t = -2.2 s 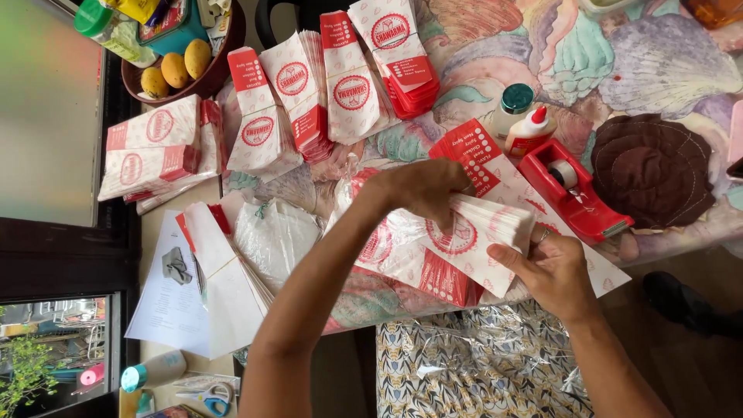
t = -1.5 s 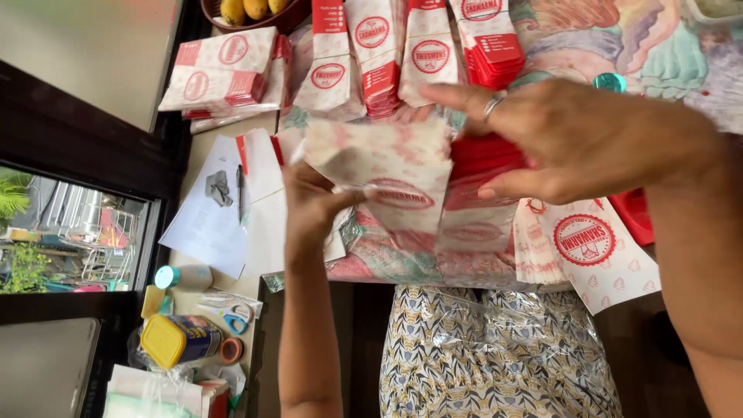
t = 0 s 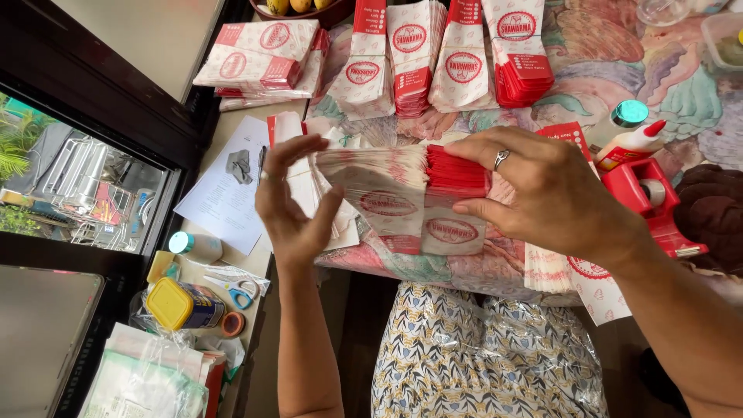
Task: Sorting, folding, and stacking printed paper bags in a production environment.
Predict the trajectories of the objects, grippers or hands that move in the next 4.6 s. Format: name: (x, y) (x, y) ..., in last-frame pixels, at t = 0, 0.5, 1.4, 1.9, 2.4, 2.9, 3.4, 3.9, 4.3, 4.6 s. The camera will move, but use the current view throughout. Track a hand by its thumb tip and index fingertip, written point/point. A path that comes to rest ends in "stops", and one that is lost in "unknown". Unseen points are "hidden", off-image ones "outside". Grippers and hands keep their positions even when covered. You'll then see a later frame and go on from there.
stack of red and white shawarma paper bags in a clear plastic sleeve: (409, 197) (430, 202) (471, 196) (425, 184) (435, 218) (443, 223) (438, 209) (432, 218) (440, 246) (434, 231)
left hand: (335, 183)/(314, 141) (425, 202)/(425, 157) (464, 188)/(448, 168) (341, 157)/(330, 148) (348, 203)/(354, 202) (361, 221)/(355, 215) (348, 224)/(345, 212) (348, 224)/(336, 210) (366, 252)/(355, 233) (366, 236)/(356, 222)
right hand: (457, 217)/(453, 148) (500, 198)/(506, 186) (517, 229)/(537, 91) (481, 199)/(498, 180) (488, 239)/(496, 200) (491, 247)/(494, 214) (487, 233)/(502, 206) (479, 241)/(493, 219) (482, 251)/(490, 231) (486, 234)/(495, 222)

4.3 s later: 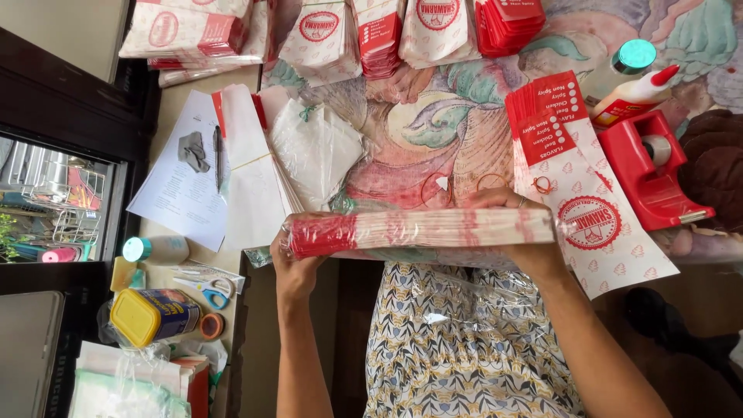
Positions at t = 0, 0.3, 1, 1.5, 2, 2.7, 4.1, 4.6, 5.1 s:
stack of red and white shawarma paper bags in a clear plastic sleeve: (418, 230) (411, 212) (397, 215) (398, 222) (409, 177) (387, 189) (364, 210) (354, 222) (392, 214)
left hand: (337, 244)/(323, 222) (335, 225)/(323, 209) (326, 198)/(333, 205) (329, 205)/(332, 209) (423, 195)/(434, 132) (359, 231)/(231, 86) (284, 187)/(290, 171) (283, 220)/(237, 130) (390, 197)/(418, 150)
right hand: (464, 232)/(472, 209) (468, 211)/(477, 196) (416, 207)/(428, 155) (415, 221)/(429, 165) (455, 226)/(496, 137) (451, 207)/(459, 160) (409, 221)/(384, 119) (459, 215)/(452, 217) (413, 246)/(500, 95)

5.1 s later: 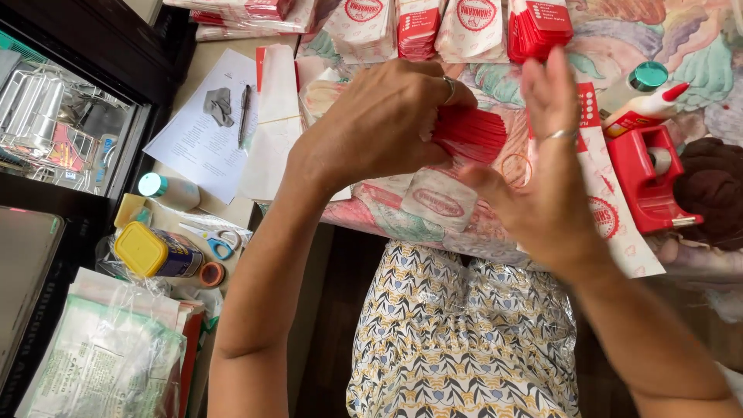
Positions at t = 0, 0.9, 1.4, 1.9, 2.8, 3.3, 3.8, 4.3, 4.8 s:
stack of red and white shawarma paper bags in a clear plastic sleeve: (432, 163) (434, 164) (495, 152) (434, 231) (498, 161) (495, 154) (491, 132) (454, 161) (447, 165)
left hand: (433, 146)/(468, 106) (444, 128)/(464, 3) (499, 194)/(492, 98) (254, 10)/outside (485, 164)/(454, 126) (453, 125)/(440, 88) (472, 132)/(459, 75) (489, 111)/(480, 79) (414, 199)/(372, 191)
right hand: (467, 169)/(560, 50) (473, 126)/(514, 108) (586, 87)/(559, 120) (512, 202)/(502, 188) (443, 104)/(479, 98) (446, 93)/(450, 92) (495, 138)/(501, 41) (508, 134)/(514, 145) (543, 174)/(537, 166)

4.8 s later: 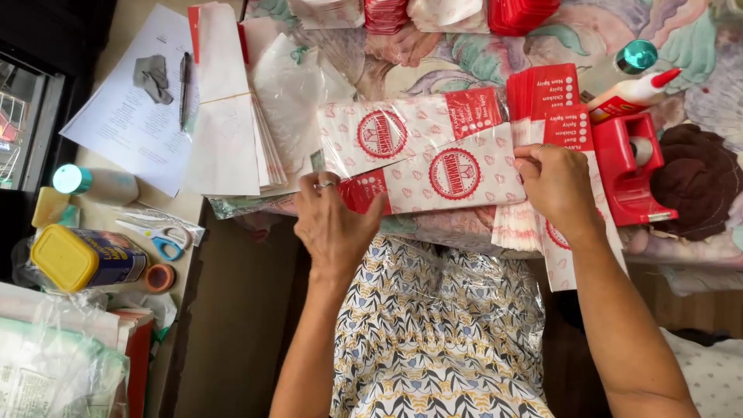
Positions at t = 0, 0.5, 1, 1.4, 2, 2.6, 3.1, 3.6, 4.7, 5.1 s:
stack of red and white shawarma paper bags in a clear plastic sleeve: (420, 153) (425, 156) (432, 156) (425, 157) (420, 157) (421, 158) (412, 158) (418, 161) (453, 88) (446, 109)
left hand: (384, 194)/(337, 185) (381, 198)/(332, 188) (367, 200)/(336, 191) (358, 199)/(314, 184) (364, 201)/(323, 184) (341, 197)/(325, 183) (339, 195)/(321, 188) (419, 146)/(404, 127) (420, 88)/(358, 2) (412, 113)/(350, 39)
right hand: (521, 162)/(515, 153) (528, 166)/(535, 156) (539, 161)/(548, 143) (519, 171)/(529, 147) (512, 169)/(518, 147) (511, 163)/(517, 150) (500, 168)/(504, 155) (492, 169)/(505, 158) (524, 80)/(541, 22) (573, 31)/(584, 10)

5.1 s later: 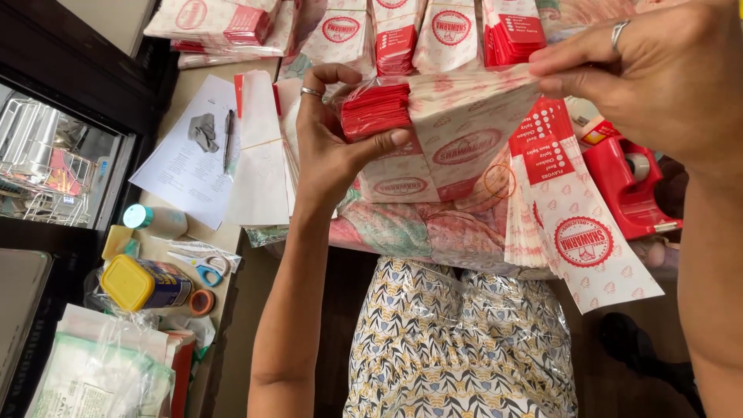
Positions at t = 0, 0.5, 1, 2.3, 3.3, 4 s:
stack of red and white shawarma paper bags in a clear plastic sleeve: (435, 134) (435, 127) (414, 146) (442, 145) (483, 116) (449, 148)
left hand: (405, 137)/(355, 86) (414, 138)/(380, 69) (419, 145)/(386, 63) (440, 148)/(418, 40) (452, 123)/(463, 54) (461, 115)/(455, 99)
right hand: (535, 66)/(539, 50) (553, 89)/(568, 29) (444, 164)/(450, 92) (473, 113)/(501, 83) (505, 114)/(545, 34) (502, 111)/(502, 68)

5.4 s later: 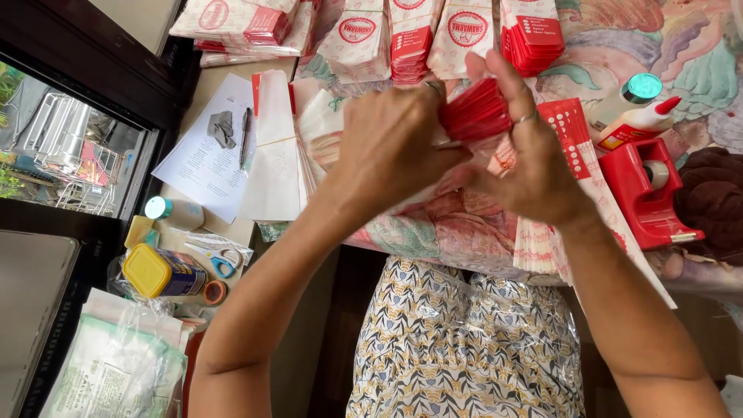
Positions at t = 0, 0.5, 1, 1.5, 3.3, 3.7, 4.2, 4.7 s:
stack of red and white shawarma paper bags in a clear plastic sleeve: (453, 145) (438, 153) (468, 148) (526, 264) (477, 159) (441, 169) (442, 165) (473, 153)
left hand: (463, 141)/(426, 128) (436, 140)/(425, 110) (495, 157)/(418, 91) (445, 233)/(488, 153) (490, 145)/(455, 153) (427, 146)/(388, 102) (437, 150)/(422, 117) (414, 136)/(414, 112)
right hand: (467, 163)/(515, 42) (506, 134)/(505, 114) (488, 96)/(513, 78) (622, 175)/(612, 157) unknown

